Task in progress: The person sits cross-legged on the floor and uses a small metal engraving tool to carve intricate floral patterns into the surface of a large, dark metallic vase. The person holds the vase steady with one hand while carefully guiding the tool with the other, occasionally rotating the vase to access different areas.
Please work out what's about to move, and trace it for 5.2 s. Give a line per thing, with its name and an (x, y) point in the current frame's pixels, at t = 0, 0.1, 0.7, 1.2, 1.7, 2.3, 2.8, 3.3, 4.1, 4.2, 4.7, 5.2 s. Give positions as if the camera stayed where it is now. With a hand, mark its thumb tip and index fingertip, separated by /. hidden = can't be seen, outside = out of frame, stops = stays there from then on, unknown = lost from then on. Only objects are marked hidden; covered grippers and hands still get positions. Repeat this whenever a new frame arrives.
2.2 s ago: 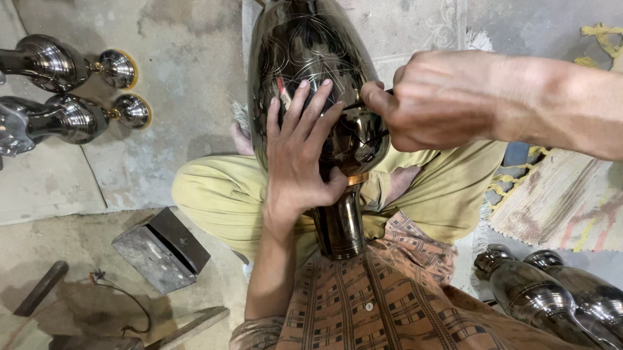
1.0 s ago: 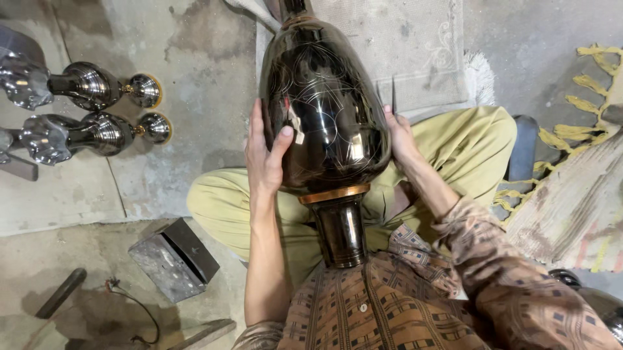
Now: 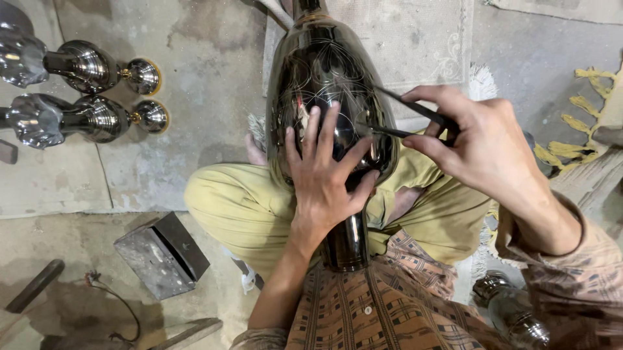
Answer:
large dark metallic vase: (332, 117) (333, 116) (335, 117) (334, 115) (330, 114) (320, 116) (319, 116) (322, 116) stops
two-pronged metal engraving divider: (413, 119) (409, 119) (407, 119) (406, 117) (381, 133) (369, 134) (367, 134) (372, 134) (380, 134) (381, 134) (382, 139) (383, 139)
left hand: (373, 174)/(364, 142) (375, 174)/(369, 137) (377, 174)/(371, 135) (377, 173)/(371, 135) (348, 172)/(340, 137) (342, 172)/(321, 143) (342, 172)/(322, 142) (343, 172)/(322, 142) (345, 175)/(328, 139) (345, 175)/(328, 141) (344, 183)/(349, 123) (345, 183)/(350, 123)
right hand: (413, 139)/(413, 99) (411, 138)/(407, 100) (412, 137)/(403, 100) (413, 134)/(401, 100) (399, 122)/(365, 124) (379, 161)/(387, 150) (385, 148)/(383, 147) (393, 157)/(377, 141) (414, 152)/(392, 139) (409, 158)/(399, 143) (414, 154)/(422, 150) (411, 148)/(437, 144)

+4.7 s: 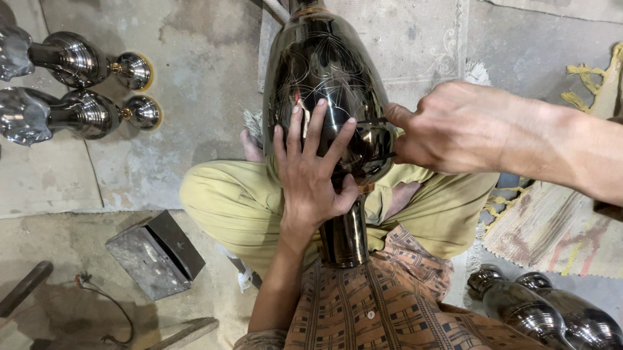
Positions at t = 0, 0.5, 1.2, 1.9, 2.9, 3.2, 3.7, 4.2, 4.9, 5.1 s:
two-pronged metal engraving divider: (385, 136) (384, 136) (387, 131) (418, 135) (435, 111) (428, 117) (418, 114) stops
left hand: (345, 181)/(352, 120) (345, 181)/(352, 121) (348, 180)/(353, 122) (344, 168)/(323, 113) (266, 137)/(259, 114) (369, 158)/(362, 140) (376, 166)/(372, 130) stops
right hand: (417, 151)/(424, 147) (414, 146)/(440, 141) (407, 145)/(446, 134) (410, 164)/(380, 115) (418, 130)/(416, 112) (422, 139)/(429, 96) (416, 136)/(408, 92) stops

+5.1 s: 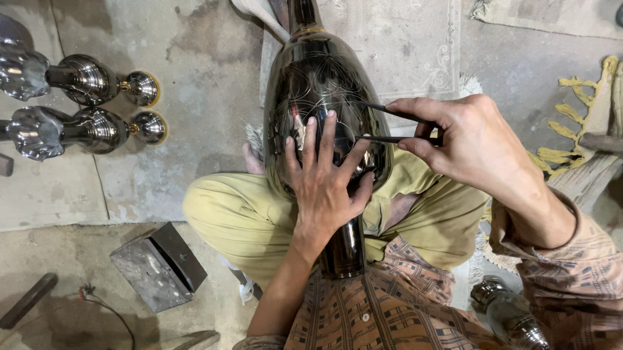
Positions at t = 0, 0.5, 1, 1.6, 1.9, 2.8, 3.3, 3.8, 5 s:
two-pronged metal engraving divider: (403, 125) (394, 123) (385, 117) (370, 151) (367, 151) (368, 153) (370, 155) stops
left hand: (369, 176)/(366, 141) (368, 177)/(364, 142) (368, 179)/(353, 136) (351, 189)/(302, 121) (348, 191)/(303, 120) (347, 192)/(305, 121) (346, 193)/(305, 120) (349, 191)/(305, 120) (356, 182)/(312, 122)
right hand: (406, 143)/(396, 109) (408, 127)/(389, 98) (402, 121)/(379, 95) (375, 169)/(387, 164) (380, 167)/(389, 167) (388, 160)/(383, 160) (386, 173)/(380, 154) (399, 173)/(373, 167) (416, 167)/(374, 169)

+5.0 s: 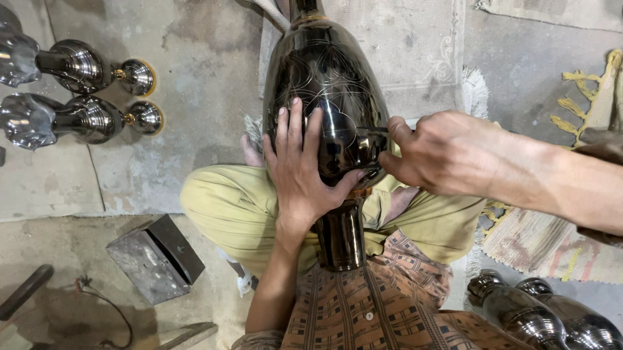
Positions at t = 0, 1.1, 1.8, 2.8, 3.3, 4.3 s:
left hand: (361, 171)/(316, 109) (370, 176)/(348, 125) (370, 175)/(346, 126) (368, 176)/(345, 127) (367, 180)/(353, 130) (366, 177)/(352, 131)
right hand: (423, 156)/(380, 158) (411, 160)/(392, 159) (404, 169)/(400, 158) (405, 163)/(392, 161) (401, 168)/(396, 168) (403, 168)/(402, 173)

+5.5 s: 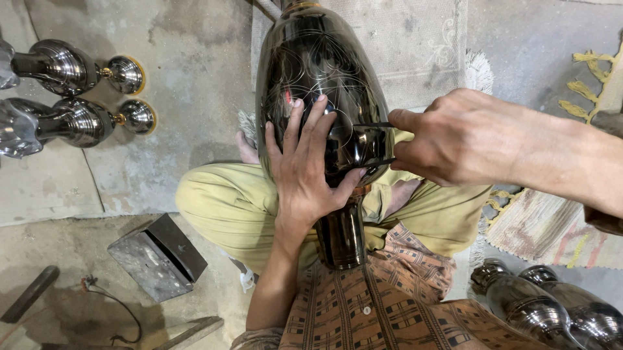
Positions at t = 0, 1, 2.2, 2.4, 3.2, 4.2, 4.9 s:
large dark metallic vase: (324, 109) (325, 106) (323, 107) (324, 106) (328, 106) (336, 107) (321, 115)
two-pronged metal engraving divider: (382, 142) (386, 140) (384, 143) (387, 143) (387, 144) (422, 139) (407, 101)
left hand: (361, 169)/(330, 114) (355, 178)/(354, 121) (362, 173)/(343, 121) (357, 179)/(355, 123) (355, 180)/(354, 123) (359, 182)/(352, 125) (262, 136)/(251, 99)
right hand: (394, 163)/(396, 163) (418, 149)/(422, 162) (403, 168)/(391, 129) (399, 163)/(383, 124) (396, 160)/(377, 123) (429, 160)/(395, 114) (403, 111)/(392, 106)

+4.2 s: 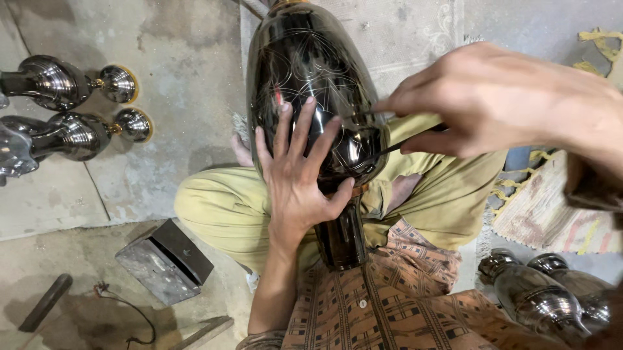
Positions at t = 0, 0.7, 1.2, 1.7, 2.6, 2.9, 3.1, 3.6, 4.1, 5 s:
large dark metallic vase: (317, 105) (308, 114) (310, 104) (305, 106) (301, 97) (299, 97) (296, 99) (301, 96) (325, 118) (319, 97)
two-pronged metal engraving divider: (404, 131) (395, 92) (439, 107) (511, 154) (492, 176) (491, 180) (494, 180) (520, 172) (418, 199) (387, 221)
left hand: (348, 179)/(334, 122) (248, 141)/(236, 104) (236, 138)/(243, 115) (297, 218)/(252, 175) (336, 213)/(328, 186) (330, 209)/(324, 181) (329, 210)/(324, 180) (332, 212)/(326, 181) (372, 252)/(354, 200) outside
right hand: (412, 152)/(374, 108) (392, 102)/(381, 98) (426, 117)/(418, 107) (490, 163)/(510, 150) (480, 176)/(488, 170) (474, 181)/(501, 176) (482, 182)/(502, 176) (512, 166)/(528, 156) (382, 226)/(402, 178) (367, 242)/(384, 209)

